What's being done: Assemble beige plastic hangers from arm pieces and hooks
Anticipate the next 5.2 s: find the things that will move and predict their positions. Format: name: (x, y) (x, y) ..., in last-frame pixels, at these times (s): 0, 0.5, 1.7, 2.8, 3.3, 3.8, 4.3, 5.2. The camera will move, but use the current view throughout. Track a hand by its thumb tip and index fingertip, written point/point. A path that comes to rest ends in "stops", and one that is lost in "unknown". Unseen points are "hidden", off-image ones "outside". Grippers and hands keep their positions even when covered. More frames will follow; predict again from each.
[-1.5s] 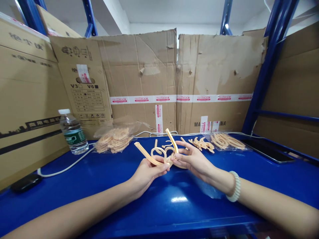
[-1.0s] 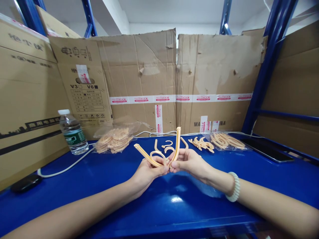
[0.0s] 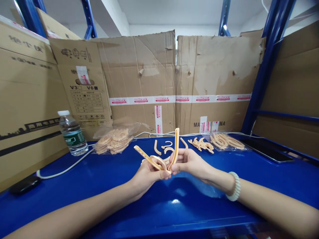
beige plastic hanger: (168, 171) (168, 173) (165, 165) (169, 157) (171, 167) (170, 166) (171, 167) (169, 164)
left hand: (173, 175)/(166, 171) (173, 178)/(166, 174) (169, 164)/(165, 165) (149, 156)/(150, 152) (149, 177)/(148, 175) (154, 182)/(152, 173) (165, 179)/(170, 173) (162, 169)/(160, 157)
right hand: (170, 170)/(170, 162) (170, 175)/(170, 166) (164, 169)/(169, 162) (194, 158)/(192, 158) (199, 170)/(196, 168) (198, 175)/(194, 169) (193, 178)/(195, 175) unknown

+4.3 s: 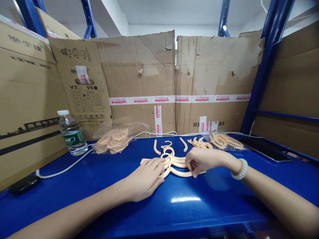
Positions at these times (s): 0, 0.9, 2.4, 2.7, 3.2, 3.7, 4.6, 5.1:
curved beige hanger arm: (155, 147) (155, 147) (155, 147) (155, 148) (152, 149) (150, 143) (160, 157) (161, 166)
beige hanger hook: (168, 142) (168, 142) (168, 142) (166, 143) (165, 144) (166, 143) (174, 143) (173, 153)
left hand: (164, 179)/(169, 172) (161, 169)/(159, 157) (148, 150)/(157, 144) (147, 150)/(159, 148) (152, 149)/(154, 151) (150, 143)/(153, 145) (164, 157)/(157, 145) (162, 154)/(156, 148)

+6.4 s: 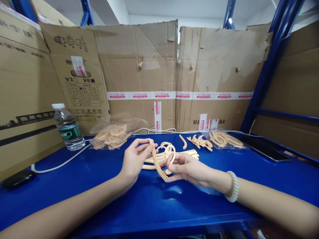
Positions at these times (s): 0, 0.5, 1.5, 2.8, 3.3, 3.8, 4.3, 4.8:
curved beige hanger arm: (157, 163) (157, 158) (158, 153) (151, 152) (148, 154) (149, 157) (152, 158) (153, 160)
beige hanger hook: (170, 152) (167, 155) (168, 151) (173, 145) (175, 146) (174, 146) (173, 148) (173, 150)
left hand: (155, 144)/(150, 141) (156, 145)/(151, 146) (159, 152)/(155, 141) (168, 160)/(163, 159) (168, 161)/(161, 157) (170, 164)/(165, 162) (171, 171)/(166, 166) (172, 172)/(167, 166)
right hand: (169, 168)/(165, 166) (165, 171)/(161, 168) (166, 165)/(165, 165) (169, 157)/(171, 159) (170, 160)/(171, 159) (169, 162)/(170, 162) (169, 166)/(169, 166) (169, 168)/(171, 167)

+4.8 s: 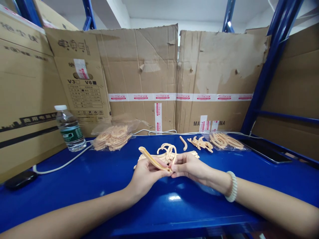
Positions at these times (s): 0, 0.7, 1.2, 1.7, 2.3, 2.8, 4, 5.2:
curved beige hanger arm: (154, 161) (153, 160) (150, 155) (149, 154) (147, 154) (146, 155) (148, 156) (149, 156)
beige hanger hook: (173, 151) (172, 151) (170, 148) (164, 144) (157, 145) (160, 145) (162, 150) (160, 150)
curved beige hanger arm: (184, 143) (184, 143) (184, 143) (184, 141) (183, 139) (183, 135) (177, 148) (178, 148)
left hand: (173, 173)/(167, 167) (172, 170)/(171, 160) (170, 165)/(168, 160) (169, 162)/(162, 159) (166, 160)/(162, 157) (169, 162)/(168, 159) (172, 166)/(169, 164) (172, 169)/(167, 166)
right hand: (170, 169)/(172, 168) (166, 168)/(171, 166) (167, 164)/(171, 165) (179, 141)/(172, 138) (185, 146)/(181, 150) (192, 127)/(189, 127) (171, 166)/(169, 157) (170, 168)/(169, 160)

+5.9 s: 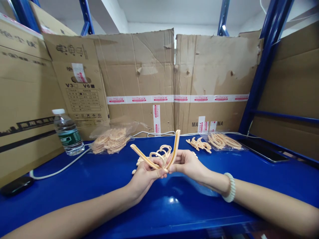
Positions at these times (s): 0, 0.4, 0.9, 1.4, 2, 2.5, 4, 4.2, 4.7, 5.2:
beige plastic hanger: (167, 164) (167, 164) (167, 164) (167, 164) (167, 164) (167, 164) (166, 160) (165, 153) (163, 148) (163, 148)
curved beige hanger arm: (145, 158) (144, 157) (143, 151) (150, 146) (156, 175) (160, 187) (151, 169) (152, 160) (151, 152) (152, 153)
beige hanger hook: (157, 156) (156, 153) (159, 140) (170, 133) (170, 156) (175, 164) (166, 151) (165, 145) (163, 140) (163, 141)
curved beige hanger arm: (175, 151) (175, 153) (180, 148) (183, 151) (185, 172) (191, 180) (179, 165) (176, 158) (176, 151) (176, 152)
stack of beige plastic hangers: (166, 158) (166, 158) (166, 158) (166, 158) (166, 158) (166, 158) (166, 156) (165, 149) (162, 145) (162, 145)
left hand: (169, 170)/(164, 168) (168, 168)/(163, 166) (162, 156)/(158, 156) (147, 144)/(145, 142) (148, 176)/(146, 174) (150, 187)/(149, 185) (140, 165)/(139, 167) (142, 158)/(140, 161) (145, 153)/(145, 152) (151, 160)/(155, 159)
right hand: (166, 172)/(167, 164) (163, 172)/(164, 164) (169, 159)/(172, 154) (192, 153)/(194, 151) (199, 173)/(197, 169) (204, 177)/(201, 172) (191, 162)/(191, 162) (187, 155)/(187, 156) (198, 140)/(192, 137) (195, 149)/(187, 141)

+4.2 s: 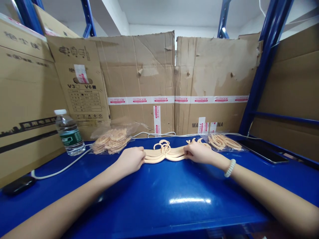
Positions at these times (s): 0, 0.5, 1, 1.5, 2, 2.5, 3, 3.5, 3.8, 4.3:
curved beige hanger arm: (153, 161) (151, 153) stops
curved beige hanger arm: (176, 159) (176, 151) stops
left hand: (142, 159)/(141, 162) (145, 154)/(146, 153) (152, 161)/(156, 159) (152, 161)/(156, 158) (151, 159)/(153, 154) (149, 157)/(152, 154) stops
right hand: (187, 156)/(188, 157) (198, 141)/(193, 137) (195, 150)/(188, 142) (190, 146)/(185, 139) (191, 143)/(188, 144) stops

